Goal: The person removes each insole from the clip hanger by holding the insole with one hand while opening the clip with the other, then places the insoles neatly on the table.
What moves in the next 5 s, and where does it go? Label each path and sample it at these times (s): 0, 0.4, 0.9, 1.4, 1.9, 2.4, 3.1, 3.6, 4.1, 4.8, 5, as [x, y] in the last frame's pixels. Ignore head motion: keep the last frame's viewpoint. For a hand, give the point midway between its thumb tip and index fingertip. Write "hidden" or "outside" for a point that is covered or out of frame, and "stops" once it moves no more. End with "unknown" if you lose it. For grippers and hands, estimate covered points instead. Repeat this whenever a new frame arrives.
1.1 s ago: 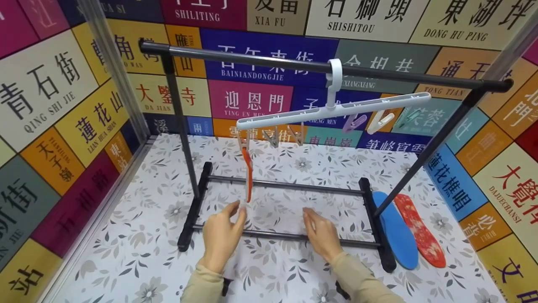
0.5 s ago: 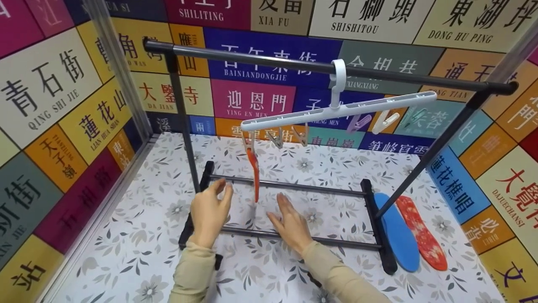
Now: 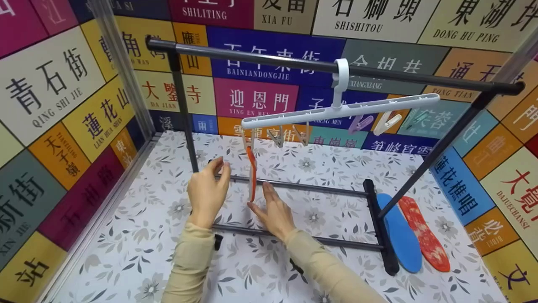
orange and grey insole: [253, 175] [256, 177] [254, 179] [254, 182] [260, 185] [289, 193] [323, 199] [332, 205] [340, 213] [374, 226] [388, 231]
left hand: [231, 156] [242, 144] [261, 142] [259, 142] [261, 142] [256, 139] [252, 145] [265, 170] [277, 193] [290, 209] [291, 213]
right hand: [263, 188] [261, 184] [260, 187] [262, 190] [270, 196] [297, 219] [330, 225] [342, 226] [353, 232] [390, 244] [408, 252]

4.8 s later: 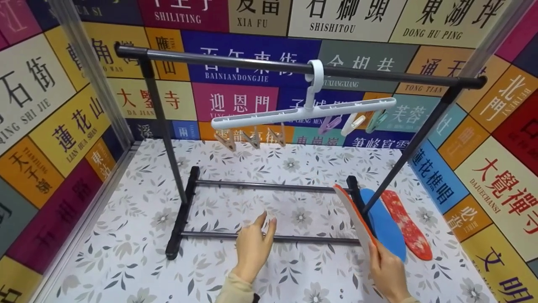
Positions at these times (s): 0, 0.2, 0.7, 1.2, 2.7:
orange and grey insole: [357, 221] [371, 226] [400, 232] [416, 227] [398, 217]
left hand: [276, 211] [277, 215] [278, 218] [274, 219] [263, 218]
right hand: [375, 238] [392, 244] [423, 256] [436, 244] [412, 225]

